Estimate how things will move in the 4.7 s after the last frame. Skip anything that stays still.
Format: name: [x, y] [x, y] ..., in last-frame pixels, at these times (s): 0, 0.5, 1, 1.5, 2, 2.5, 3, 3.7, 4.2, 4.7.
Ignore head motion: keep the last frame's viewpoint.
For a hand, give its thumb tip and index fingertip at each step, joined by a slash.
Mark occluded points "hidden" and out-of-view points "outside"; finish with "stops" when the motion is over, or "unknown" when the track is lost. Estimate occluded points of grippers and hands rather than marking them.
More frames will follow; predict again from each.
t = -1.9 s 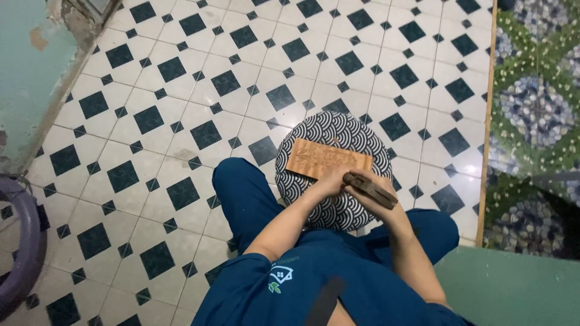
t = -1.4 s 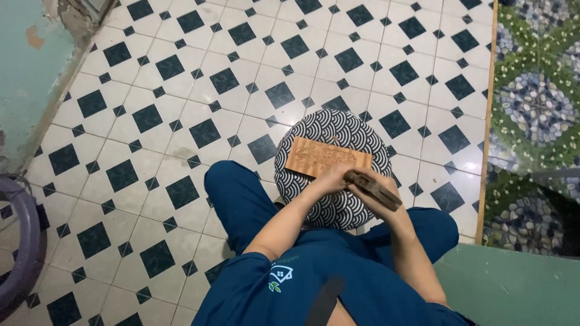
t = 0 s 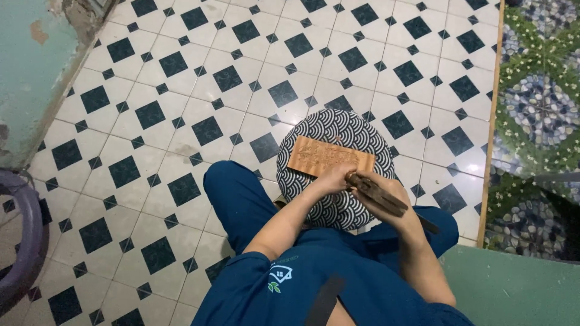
dark wooden mallet: [382, 197] [387, 197] [374, 196] [391, 199] [384, 196] [380, 194] [380, 197] [378, 193] [392, 188] [383, 191]
left hand: [355, 186]/[355, 178] [353, 185]/[357, 172] [354, 183]/[352, 174] [355, 181]/[354, 168] [355, 183]/[356, 174] [357, 188]/[359, 175] [353, 179]/[356, 168] [356, 173]/[357, 168] [361, 179]/[357, 171] [362, 190]/[364, 174]

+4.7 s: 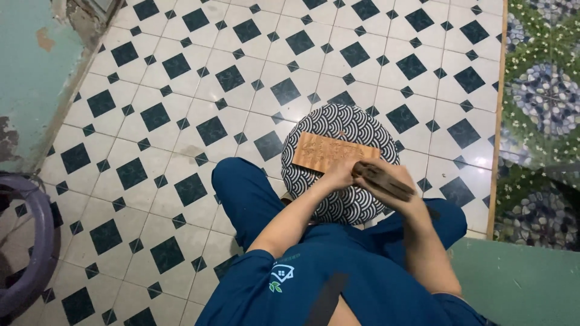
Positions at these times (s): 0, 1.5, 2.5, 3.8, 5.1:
left hand: [367, 183]/[368, 167] [361, 168]/[352, 166] [361, 170]/[363, 162] stops

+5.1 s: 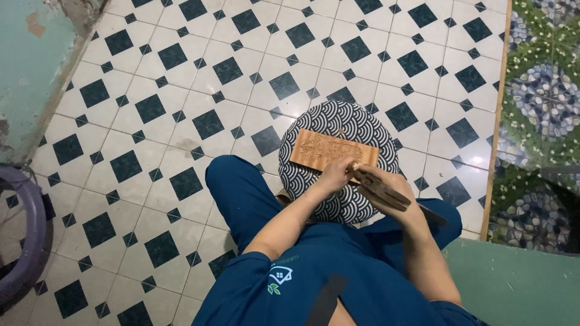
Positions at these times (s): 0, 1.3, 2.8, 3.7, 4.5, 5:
left hand: [359, 169]/[358, 166] [363, 178]/[364, 168] [362, 174]/[364, 168] [365, 182]/[362, 174] [367, 181]/[372, 173] [367, 180]/[370, 172]
right hand: [357, 187]/[360, 167] [360, 186]/[361, 166] [357, 187]/[361, 166] [360, 187]/[360, 168] [365, 189]/[363, 168] [371, 189]/[372, 173]

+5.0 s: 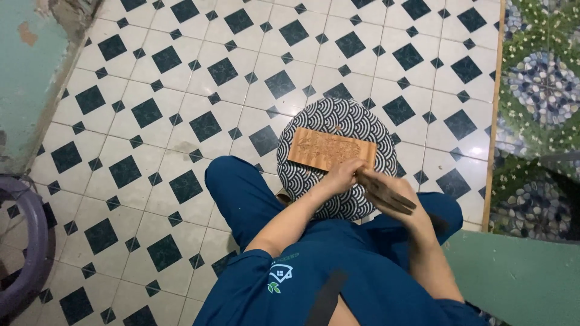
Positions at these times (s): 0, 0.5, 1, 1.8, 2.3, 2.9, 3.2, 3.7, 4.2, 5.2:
wood chisel with orange handle: [357, 172] [350, 168] [347, 164] [346, 159] [347, 159] [347, 162] [352, 159] [357, 163] [361, 162] [356, 168]
dark wooden mallet: [389, 195] [404, 206] [388, 191] [380, 181] [379, 177] [375, 177] [388, 175] [391, 183] [399, 185] [393, 192]
left hand: [365, 176]/[368, 168] [356, 171]/[361, 164] [356, 164]/[354, 156] [350, 165]/[350, 152] [354, 161]/[355, 148] [354, 164]/[356, 153] [363, 159]/[362, 147] [364, 164]/[364, 158] [369, 163]/[367, 158] [371, 178]/[371, 169]
right hand: [369, 185]/[369, 169] [382, 205]/[383, 191] [359, 184]/[359, 162] [349, 176]/[348, 153] [358, 169]/[354, 151] [352, 172]/[349, 150] [360, 167]/[356, 142] [372, 182]/[371, 158] [369, 179]/[371, 158] [376, 179]/[372, 175]

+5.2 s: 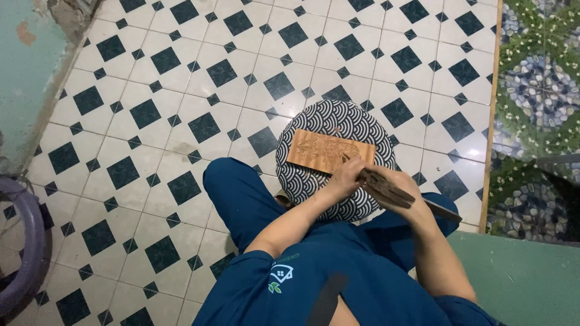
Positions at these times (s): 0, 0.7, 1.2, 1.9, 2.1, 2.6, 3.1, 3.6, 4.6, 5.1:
wood chisel with orange handle: [354, 168] [356, 174] [358, 171] [354, 171] [353, 169] [349, 170] [346, 174] [345, 175] stops
dark wooden mallet: [391, 192] [397, 209] [401, 207] [397, 202] [397, 197] [395, 194] [398, 199] [395, 198] [394, 201] [391, 201]
left hand: [369, 178]/[369, 169] [368, 186]/[366, 173] [369, 181]/[369, 175] [363, 176]/[364, 171] [359, 174]/[363, 169] [356, 174]/[358, 169] [355, 179]/[355, 175] [358, 186]/[354, 177] [355, 183]/[349, 176] [357, 187]/[351, 179]
right hand: [374, 179]/[371, 175] [371, 199]/[368, 184] [379, 201]/[373, 183] [372, 190]/[371, 170] [374, 189]/[369, 171] [368, 191]/[358, 174] [371, 196]/[361, 181] [369, 200]/[358, 185] [360, 201]/[353, 187] [360, 204]/[348, 191]

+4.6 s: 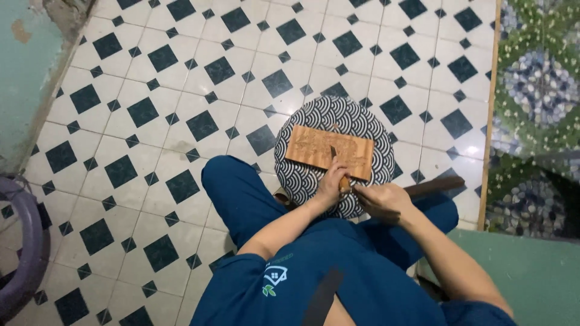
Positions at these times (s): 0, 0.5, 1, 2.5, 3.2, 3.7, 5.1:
right hand: [360, 199]/[352, 186] [360, 202]/[348, 190] [360, 198]/[350, 186] [364, 205]/[357, 192] [367, 193]/[355, 182] [373, 196]/[362, 182] [357, 202]/[348, 191]

